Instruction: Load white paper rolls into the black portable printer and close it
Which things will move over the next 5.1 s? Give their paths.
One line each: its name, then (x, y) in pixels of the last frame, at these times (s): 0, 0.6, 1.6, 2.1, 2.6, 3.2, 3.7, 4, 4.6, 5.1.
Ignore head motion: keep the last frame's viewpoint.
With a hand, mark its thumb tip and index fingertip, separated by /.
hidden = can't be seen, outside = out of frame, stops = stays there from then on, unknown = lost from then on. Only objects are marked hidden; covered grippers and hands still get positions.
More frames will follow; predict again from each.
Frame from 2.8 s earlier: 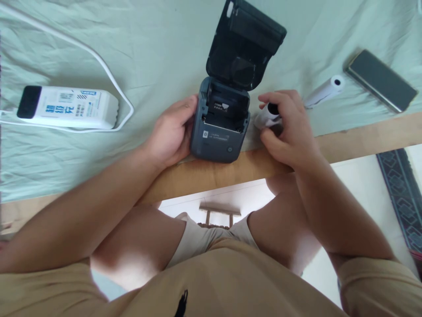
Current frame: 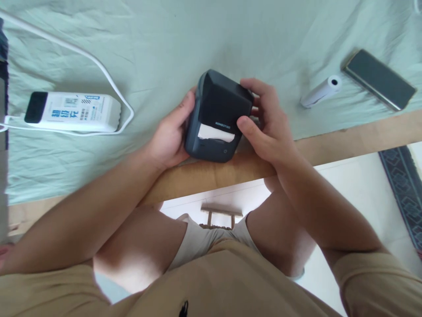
white paper roll with wide black core: (216, 133) (217, 132) (316, 60) (280, 105) (272, 107) (273, 109) (272, 108) (272, 108) (273, 106) (273, 105)
left hand: (199, 74)/(217, 95) (192, 87)/(211, 106) (198, 96)/(217, 106) (190, 89)/(227, 103) (207, 100)/(219, 95) (211, 103)/(228, 107) (218, 108)/(230, 108) (216, 110)/(223, 111) (224, 109)/(223, 112) (224, 111)/(221, 112)

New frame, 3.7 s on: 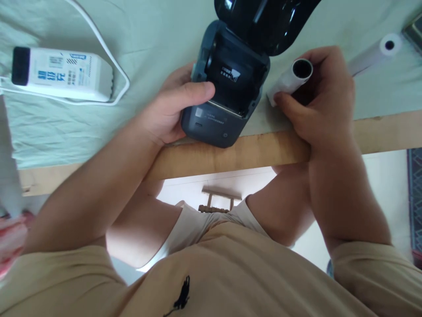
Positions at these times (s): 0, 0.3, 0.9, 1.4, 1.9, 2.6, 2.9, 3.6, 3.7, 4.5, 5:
black portable printer: (226, 85) (227, 87) (220, 93) (222, 93) (222, 95) (222, 97) (222, 96) (221, 93) stops
white paper roll with narrow core: (375, 55) (375, 55) (375, 55) (367, 62) (320, 72) (230, 91) (226, 95) (216, 121) stops
left hand: (221, 75)/(235, 75) (218, 79)/(227, 80) (227, 76)/(227, 82) (228, 79)/(225, 83) (228, 92)/(226, 78) (223, 79)/(222, 81) (226, 111)/(220, 65) (221, 89)/(218, 63) (223, 94)/(219, 72) (222, 93)/(219, 78) (224, 86)/(219, 77)
right hand: (278, 108)/(291, 73) (276, 109)/(288, 70) (273, 97)/(287, 74) (344, 76)/(386, 35) unknown

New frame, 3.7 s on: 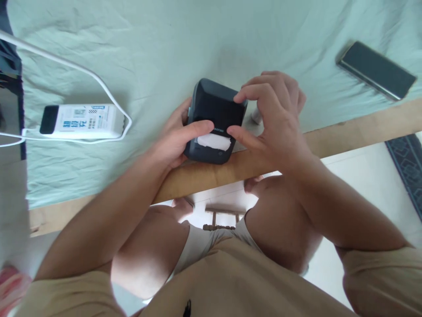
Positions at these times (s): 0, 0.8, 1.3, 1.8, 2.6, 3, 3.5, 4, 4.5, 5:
white paper roll with wide black core: (256, 115) (256, 115) (256, 115) (256, 115) (256, 115) (256, 115) (256, 115) (256, 115) (256, 115) (264, 103)
white paper roll with narrow core: (214, 142) (214, 141) (214, 140) (214, 138) (216, 131) (219, 120) (219, 120) (340, 44) (295, 83) (299, 85)
left hand: (217, 123)/(211, 107) (217, 122)/(212, 111) (218, 117)/(212, 111) (186, 97)/(212, 103) (189, 102)/(207, 107) (192, 99)/(206, 111) (191, 94)/(210, 108) (198, 103)/(212, 116) (196, 103)/(210, 114) (200, 101)/(211, 115)
right hand: (221, 131)/(227, 106) (364, 94)/(385, 65) (362, 52)/(367, 24) (221, 125)/(212, 109) (225, 125)/(222, 108) (254, 91)/(248, 81) (225, 120)/(224, 113) (312, 59)/(323, 13) (283, 97)/(291, 77) (252, 115)/(252, 96)

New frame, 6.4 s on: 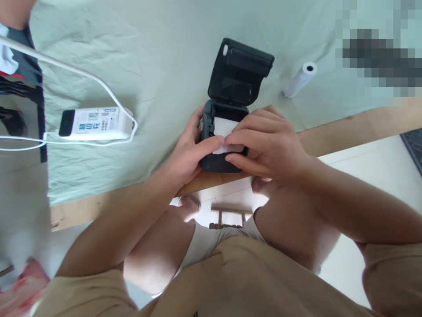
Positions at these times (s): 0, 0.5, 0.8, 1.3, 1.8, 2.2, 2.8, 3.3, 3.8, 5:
white paper roll with wide black core: (226, 130) (229, 137) (225, 150) (225, 150) (225, 149) (225, 150) (226, 146) (234, 123) (230, 126) (232, 128)
left hand: (228, 134)/(216, 110) (229, 140)/(216, 108) (228, 122)/(221, 120) (228, 124)/(223, 124) (227, 124)/(222, 125) (230, 130)/(222, 124) (202, 115)/(217, 125) (203, 114)/(219, 122) (201, 113)/(217, 120) (206, 115)/(219, 123)
right hand: (224, 154)/(227, 149) (285, 103)/(278, 71) (237, 131)/(230, 98) (232, 137)/(228, 104) (234, 135)/(228, 104) (233, 135)/(228, 105) (239, 135)/(233, 102) (277, 98)/(268, 89) (241, 118)/(236, 126) (240, 135)/(225, 118)

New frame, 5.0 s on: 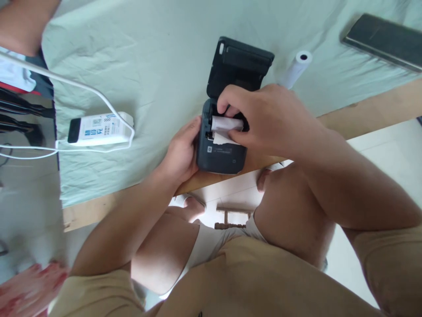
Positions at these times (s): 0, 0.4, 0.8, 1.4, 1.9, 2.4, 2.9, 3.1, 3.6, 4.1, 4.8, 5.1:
white paper roll with wide black core: (228, 125) (292, 65) (273, 96) (261, 101) stops
left hand: (201, 113)/(214, 120) (198, 111)/(214, 121) (199, 109)/(218, 117) (199, 110)/(217, 119) (197, 112)/(218, 118) (194, 111)/(220, 115) (191, 109)/(222, 102) (189, 110)/(221, 102) (195, 108)/(222, 101) stops
right hand: (237, 131)/(220, 115) (275, 80)/(280, 45) (250, 110)/(266, 100) (258, 117)/(252, 93) (257, 113)/(250, 98) (258, 110)/(250, 94) (258, 113)/(250, 90) (260, 114)/(250, 91) (260, 114)/(252, 93) (284, 82)/(282, 53) (286, 90)/(283, 58) (291, 93)/(287, 54)

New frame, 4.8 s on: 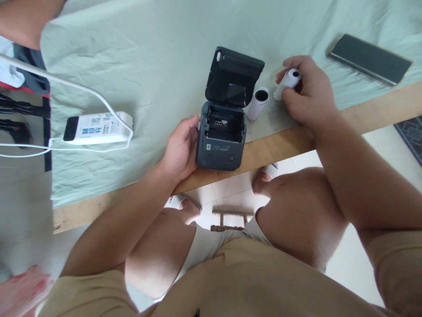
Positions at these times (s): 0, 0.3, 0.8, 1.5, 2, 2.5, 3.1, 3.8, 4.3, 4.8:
white paper roll with narrow core: (287, 84) (288, 84) (289, 89) (254, 94) (231, 113) (226, 122) (224, 120) (222, 129) (224, 134) (221, 147)
left hand: (195, 111)/(221, 106) (196, 110)/(222, 106) (197, 112)/(221, 106) (218, 119)/(219, 124) (217, 119)/(218, 125) (216, 119)/(218, 123) (215, 119)/(216, 124) (212, 116)/(215, 126) (225, 138)/(216, 124) (222, 126)/(214, 123)
right hand: (279, 97)/(276, 68) (284, 100)/(280, 65) (279, 101)/(277, 75) (257, 109)/(254, 79) (237, 119)/(229, 117) (236, 113)/(222, 106) (241, 110)/(227, 115) (233, 134)/(230, 141) (253, 106)/(251, 60) (228, 128)/(261, 136)

